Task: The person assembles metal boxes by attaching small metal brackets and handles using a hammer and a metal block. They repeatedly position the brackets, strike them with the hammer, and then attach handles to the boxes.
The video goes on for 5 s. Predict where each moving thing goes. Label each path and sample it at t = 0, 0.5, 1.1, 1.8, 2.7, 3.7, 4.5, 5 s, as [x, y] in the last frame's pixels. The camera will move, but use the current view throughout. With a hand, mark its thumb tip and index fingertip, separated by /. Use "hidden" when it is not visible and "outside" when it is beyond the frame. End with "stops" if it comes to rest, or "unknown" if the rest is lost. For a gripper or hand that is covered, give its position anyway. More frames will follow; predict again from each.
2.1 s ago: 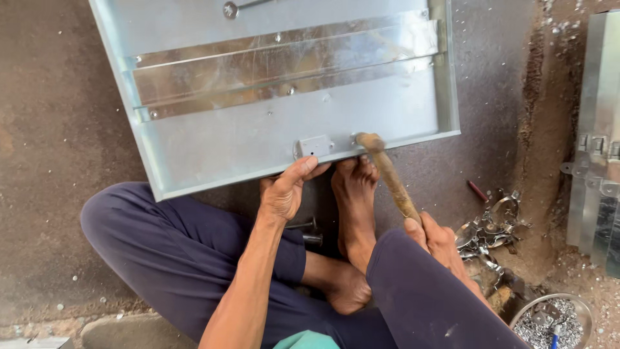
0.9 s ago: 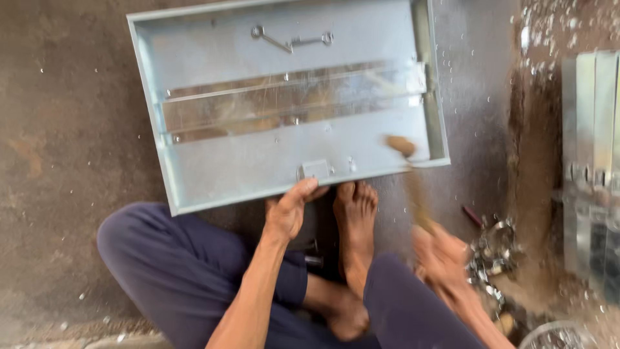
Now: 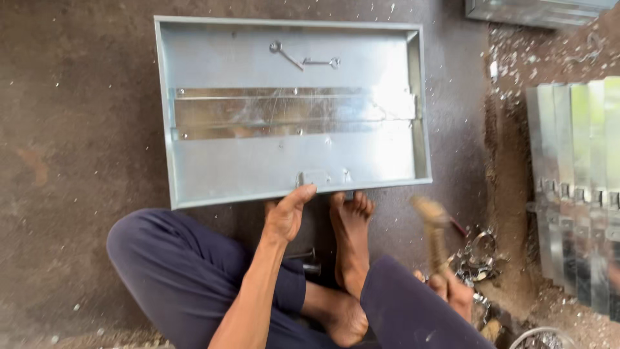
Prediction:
dull metal box lid with shiny center rib: [294, 111] [297, 112] outside outside hidden hidden hidden hidden
shiny metal box lid with grey center rib: hidden hidden hidden outside outside [320, 126] [312, 123] [336, 109]
wooden-handled hammer: [436, 242] [427, 241] [407, 237] stops
left hand: [310, 191]/[298, 170] [307, 188]/[306, 172] outside [310, 208]/[308, 193] [277, 171]/[268, 168] [283, 193]/[279, 209] [270, 71]/[265, 58] [284, 241]/[284, 230]
right hand: [438, 283]/[444, 281] [427, 267]/[427, 268] outside outside outside [435, 188]/[417, 180] [506, 243]/[505, 229] [487, 256]/[489, 253]

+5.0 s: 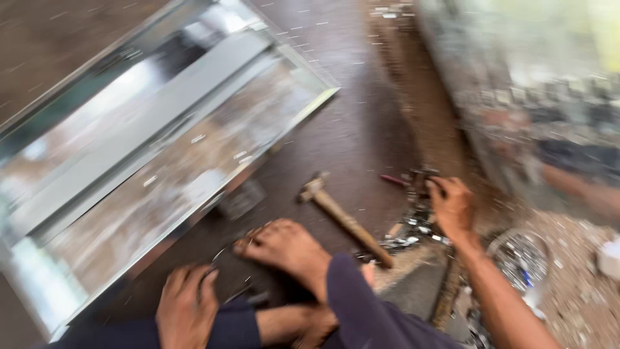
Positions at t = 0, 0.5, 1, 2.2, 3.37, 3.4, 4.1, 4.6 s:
shiny metal box lid with grey center rib: [145, 145] [145, 145] [145, 145] [134, 136] [99, 113] [103, 128] [102, 118] [155, 134]
curved metal handle: hidden hidden [208, 267] [218, 256] hidden hidden hidden hidden
left hand: [214, 277]/[209, 266] [229, 242]/[220, 240] [272, 261]/[260, 251] [180, 227]/[165, 210] [58, 146]/[22, 133] [85, 163]/[63, 158] [261, 148]/[198, 125] [209, 220]/[222, 172]
right hand: [432, 185]/[434, 180] [403, 174]/[404, 170] [268, 229]/[262, 216] [288, 205]/[283, 194] [190, 80]/[177, 70] [225, 87]/[194, 84] [209, 105]/[206, 105] [258, 173]/[246, 172]

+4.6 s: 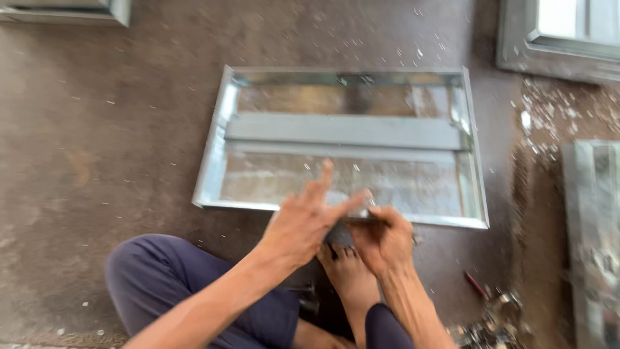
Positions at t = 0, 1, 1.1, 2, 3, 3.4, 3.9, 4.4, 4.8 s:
shiny metal box lid with grey center rib: [344, 143] [332, 140] [335, 139] [333, 142] [364, 107] [358, 103] [350, 98] [342, 93] [332, 88]
wooden-handled hammer: [416, 239] [437, 297] [443, 298] [398, 212] [450, 325] stops
short red pencil: [476, 285] [476, 285] [476, 285] [476, 285] [487, 299] [509, 247] stops
left hand: [324, 221]/[363, 193] [323, 211]/[373, 194] [322, 208]/[375, 189] [316, 221]/[370, 198] [329, 139]/[373, 84] unknown
right hand: [379, 210]/[370, 204] [449, 329]/[461, 328] [453, 322]/[458, 313] [402, 258]/[402, 259] [496, 322]/[496, 316] [525, 335]/[527, 330] [510, 329]/[512, 331] [425, 288]/[425, 278] [420, 208]/[422, 198]

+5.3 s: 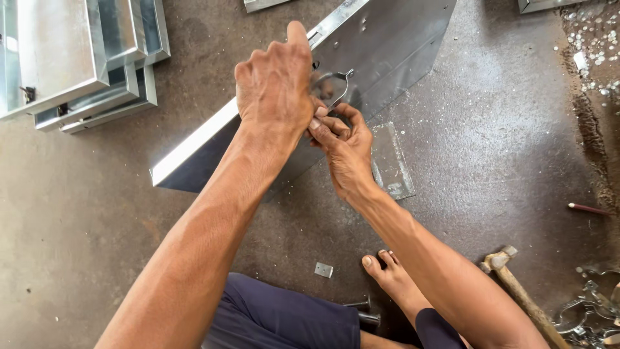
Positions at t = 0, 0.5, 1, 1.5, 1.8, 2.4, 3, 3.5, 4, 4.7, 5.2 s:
shiny metal box lid with grey center rib: [325, 97] [322, 100] [343, 111] [398, 163] [412, 155] [418, 154] [420, 149] [423, 141] [419, 147] [426, 152] [420, 158]
wooden-handled hammer: [523, 299] [523, 299] [523, 299] [523, 299] [523, 299] [523, 299] [523, 299] [549, 306] [476, 228] outside [480, 252]
curved metal handle: [341, 95] [345, 113] [358, 129] hidden hidden hidden hidden hidden hidden hidden hidden
left hand: [314, 83]/[293, 60] [293, 135]/[295, 84] [304, 170]/[330, 119] [400, 253]/[420, 206] [397, 253]/[418, 200] [408, 242]/[432, 210] [403, 244]/[426, 206] [421, 227]/[440, 200] [409, 226]/[432, 201] [403, 231]/[427, 205] [397, 228]/[426, 201]
right hand: [318, 129]/[334, 111] [317, 135]/[325, 124] [336, 153]/[340, 142] [447, 224]/[435, 223] [441, 218]/[443, 220] [447, 230]/[443, 218] [441, 220]/[440, 221] [561, 338]/[587, 326] [498, 284]/[497, 283] [520, 287]/[510, 285] [499, 305]/[500, 295]

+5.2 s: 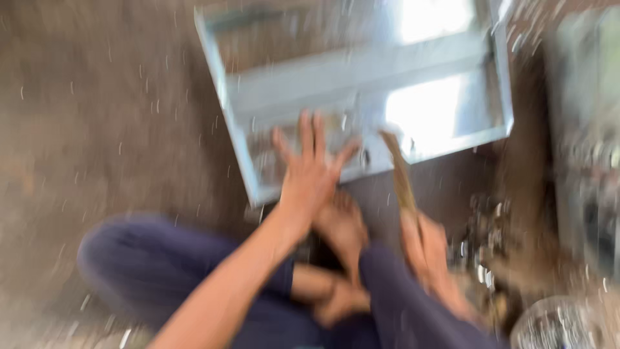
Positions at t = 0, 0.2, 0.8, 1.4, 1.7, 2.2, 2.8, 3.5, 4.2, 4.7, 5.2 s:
shiny metal box lid with grey center rib: [358, 87] [338, 81] [314, 78] stops
wooden-handled hammer: [402, 182] [424, 232] [410, 249] stops
small metal bracket: [263, 202] [268, 199] [281, 191] [272, 208] [272, 210] [329, 187] [360, 185] [363, 188] [344, 194] [347, 195] [351, 198]
left hand: [330, 162]/[360, 134] [316, 175]/[343, 135] [269, 204]/[278, 185] [267, 217]/[275, 196] [266, 210]/[277, 199] [322, 187]/[322, 173] [355, 195]/[356, 178] [362, 202]/[358, 183] [347, 205]/[344, 189] [347, 208]/[345, 191] [346, 212]/[345, 195]
right hand: [411, 228]/[412, 220] [430, 267]/[429, 263] [500, 239]/[502, 237] [470, 226]/[473, 226] [473, 225]/[478, 219] [477, 221]/[482, 218] [366, 195]/[369, 190] [365, 196]/[370, 190] [367, 202]/[364, 196] [352, 203]/[350, 195] [352, 207]/[350, 198]

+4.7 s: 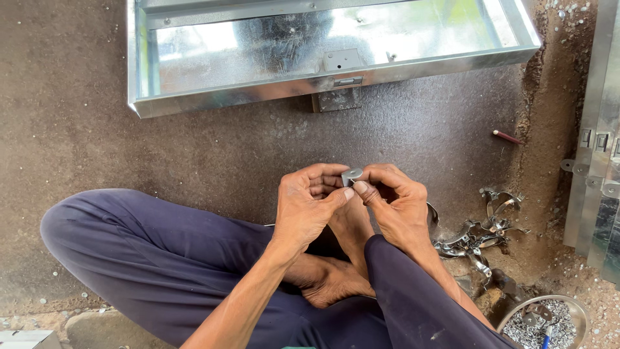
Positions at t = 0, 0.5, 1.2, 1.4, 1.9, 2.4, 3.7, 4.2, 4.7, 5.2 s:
shiny metal box lid with grey center rib: [327, 41] [327, 41] [327, 41] [327, 41] outside [271, 5] [263, 20] [270, 21] [271, 26] [273, 5]
wooden-handled hammer: [413, 237] [413, 237] [413, 237] [413, 237] [413, 237] [413, 237] [403, 160] [382, 137] [525, 235] [442, 139]
small metal bracket: [352, 177] [355, 180] [355, 137] [350, 91] [341, 87] hidden hidden hidden hidden hidden
left hand: [350, 191]/[349, 171] [348, 195]/[349, 176] [339, 141]/[345, 127] [331, 109]/[342, 93] [288, 84]/[280, 60] [251, 116]/[245, 104] [282, 110]/[281, 91] [281, 112]/[278, 94] stops
right hand: [356, 186]/[355, 177] [356, 190]/[353, 179] [376, 155]/[386, 142] [404, 163]/[414, 150] [523, 95]/[511, 87] [448, 80]/[448, 62] [403, 194]/[408, 186] [401, 183]/[400, 196] [343, 140]/[343, 141] [342, 141]/[348, 136]

